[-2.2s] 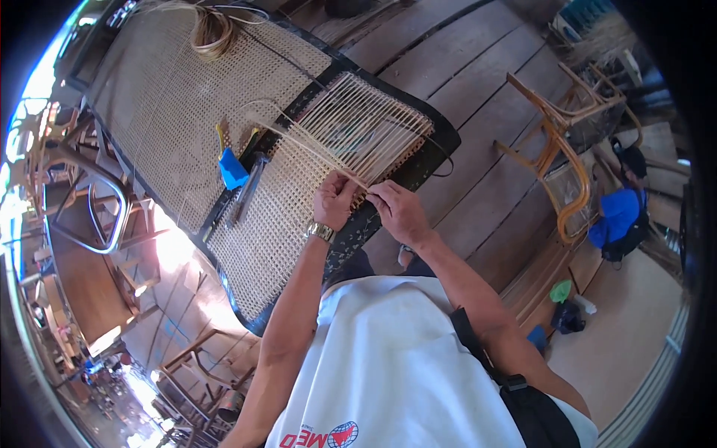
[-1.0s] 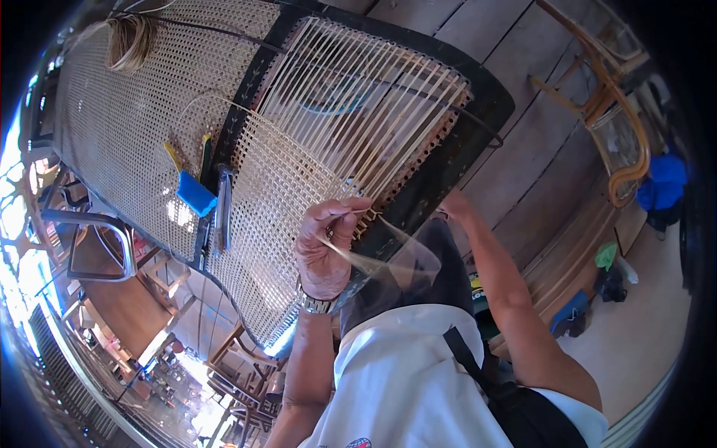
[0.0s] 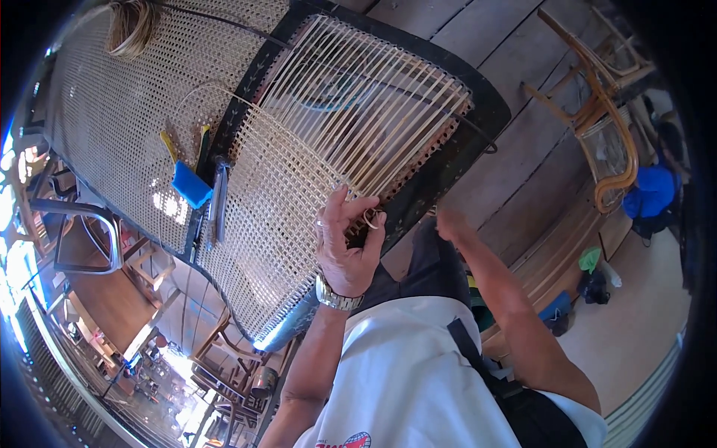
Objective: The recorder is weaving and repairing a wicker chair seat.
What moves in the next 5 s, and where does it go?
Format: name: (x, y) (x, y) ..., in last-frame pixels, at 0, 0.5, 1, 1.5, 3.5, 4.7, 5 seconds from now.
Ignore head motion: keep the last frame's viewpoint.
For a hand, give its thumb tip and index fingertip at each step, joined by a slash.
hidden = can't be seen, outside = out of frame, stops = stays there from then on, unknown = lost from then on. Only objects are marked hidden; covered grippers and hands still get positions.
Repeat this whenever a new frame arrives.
left hand: (376, 217)/(343, 187) (379, 218)/(342, 185) (399, 248)/(363, 205) (398, 245)/(387, 206) (399, 291)/(394, 265) (408, 289)/(403, 273) (411, 287)/(405, 271)
right hand: (433, 221)/(438, 209) (390, 207)/(391, 187) (389, 206)/(384, 193) (392, 197)/(389, 184) unknown

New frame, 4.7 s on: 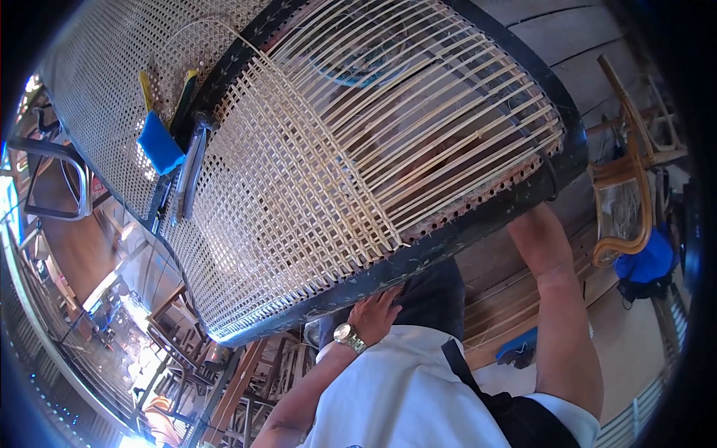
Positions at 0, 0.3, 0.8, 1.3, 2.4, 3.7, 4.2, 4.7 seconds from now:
long thin rattan strand: hidden hidden hidden hidden hidden (415, 234) (316, 321) (371, 248)
left hand: (398, 308)/(397, 289) (401, 307)/(400, 288) (406, 304)/(402, 285) (399, 305)/(396, 285) (416, 319)/(417, 295) (402, 225)/(396, 227) (29, 272)/(78, 232) (74, 152)/(76, 129)

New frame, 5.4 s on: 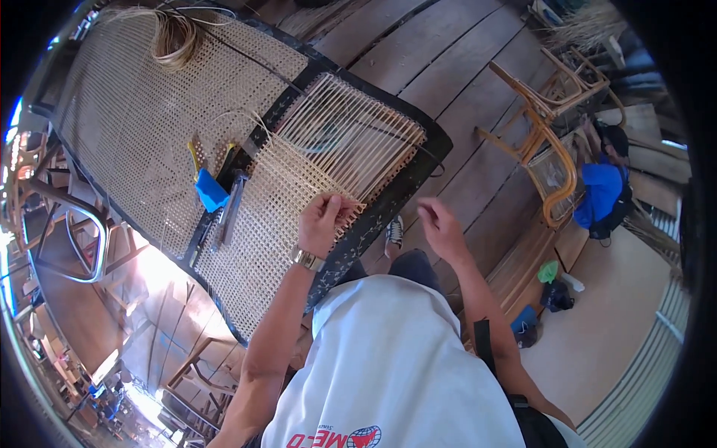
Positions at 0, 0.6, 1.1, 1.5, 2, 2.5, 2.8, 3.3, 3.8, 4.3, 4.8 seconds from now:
blue sponge: (211, 192) (211, 192) (258, 155) (369, 208) outside hidden (342, 158) (258, 171) stops
long thin rattan strand: (352, 208) (306, 284) (168, 310) (134, 206) (366, 63) (161, 226) (187, 317) (210, 365) (328, 227) (403, 194) (304, 113)
left hand: (336, 195)/(344, 199) (323, 314)/(331, 307) (179, 285)/(189, 278) (162, 239)/(176, 217) (380, 190)/(368, 165) (30, 214)/(44, 178) (141, 433)/(134, 413) (176, 397)/(174, 388) (99, 378)/(90, 360) (351, 218)/(346, 205) (366, 191)/(361, 191)
right hand: (422, 210)/(421, 202) (265, 181)/(253, 169) (263, 169)/(255, 145) (378, 216)/(353, 186) outside unknown

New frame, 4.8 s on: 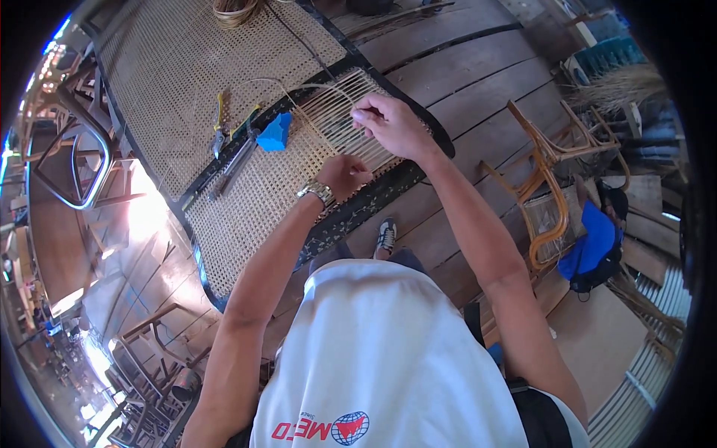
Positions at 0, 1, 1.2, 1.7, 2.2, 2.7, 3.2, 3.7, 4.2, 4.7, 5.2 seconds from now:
long thin rattan strand: (334, 90) (346, 147) (342, 140) (320, 136) (471, 218) (404, 168) (393, 168) (401, 180) (403, 188) (394, 175) (394, 177)
left hand: (368, 176)/(363, 176) (332, 122)/(338, 124) (334, 119)/(339, 121) (243, 62)/(250, 60) (418, 244)/(420, 200) (392, 177)/(403, 173) (376, 143)/(376, 138) (381, 171)/(379, 171) stops
right hand: (357, 112)/(356, 115) (363, 167)/(359, 162) (356, 170)/(355, 167) (382, 191)/(377, 190) (613, 246)/(608, 232) (417, 182)/(416, 178) (401, 182)/(400, 180) (410, 192)/(411, 195) (413, 201)/(413, 204) (402, 183)/(405, 186) (403, 189)/(404, 193)

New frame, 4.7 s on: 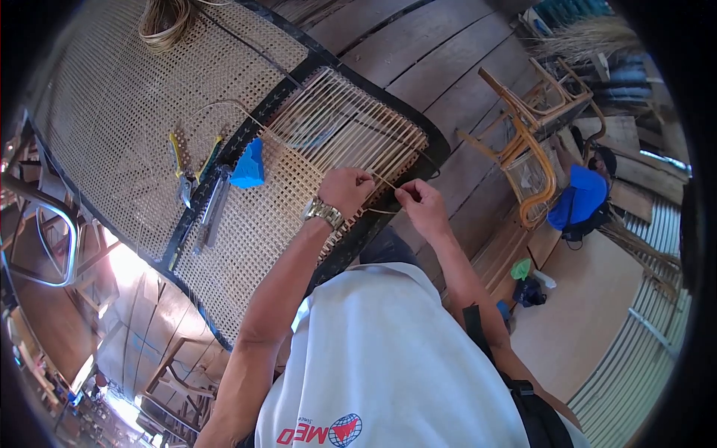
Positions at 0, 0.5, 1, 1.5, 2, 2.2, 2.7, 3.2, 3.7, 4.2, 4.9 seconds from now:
long thin rattan strand: (388, 184) (389, 188) (384, 183) (383, 183) (384, 182) (383, 183) (382, 182) (381, 180) (380, 178) (376, 175) (375, 174)
left hand: (373, 181)/(364, 179) (373, 179)/(368, 181) (363, 176)/(360, 175) (367, 176)/(366, 170) (368, 177)/(364, 177) (364, 176)/(362, 182) (360, 172)/(359, 180) (356, 169)/(355, 172) (358, 170)/(352, 172) (349, 165)/(345, 168) (348, 161)/(344, 162)

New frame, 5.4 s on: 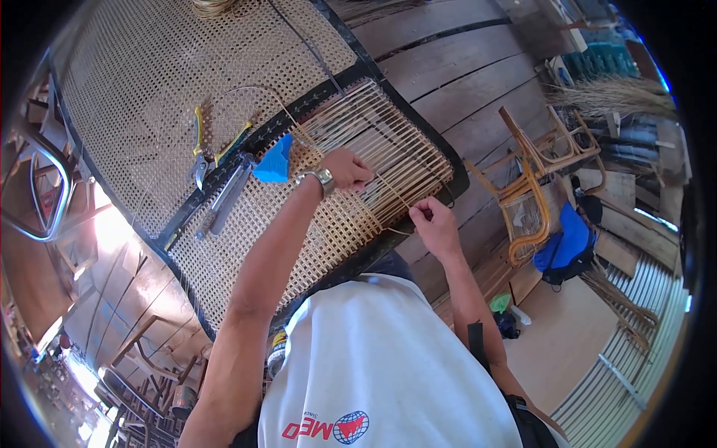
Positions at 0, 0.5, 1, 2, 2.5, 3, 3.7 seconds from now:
left hand: (371, 176)/(367, 179) (366, 170)/(362, 170) (365, 171)/(358, 173) (369, 170)/(364, 171) (366, 167)/(361, 169) (363, 170)/(361, 166) (360, 165)/(353, 167)

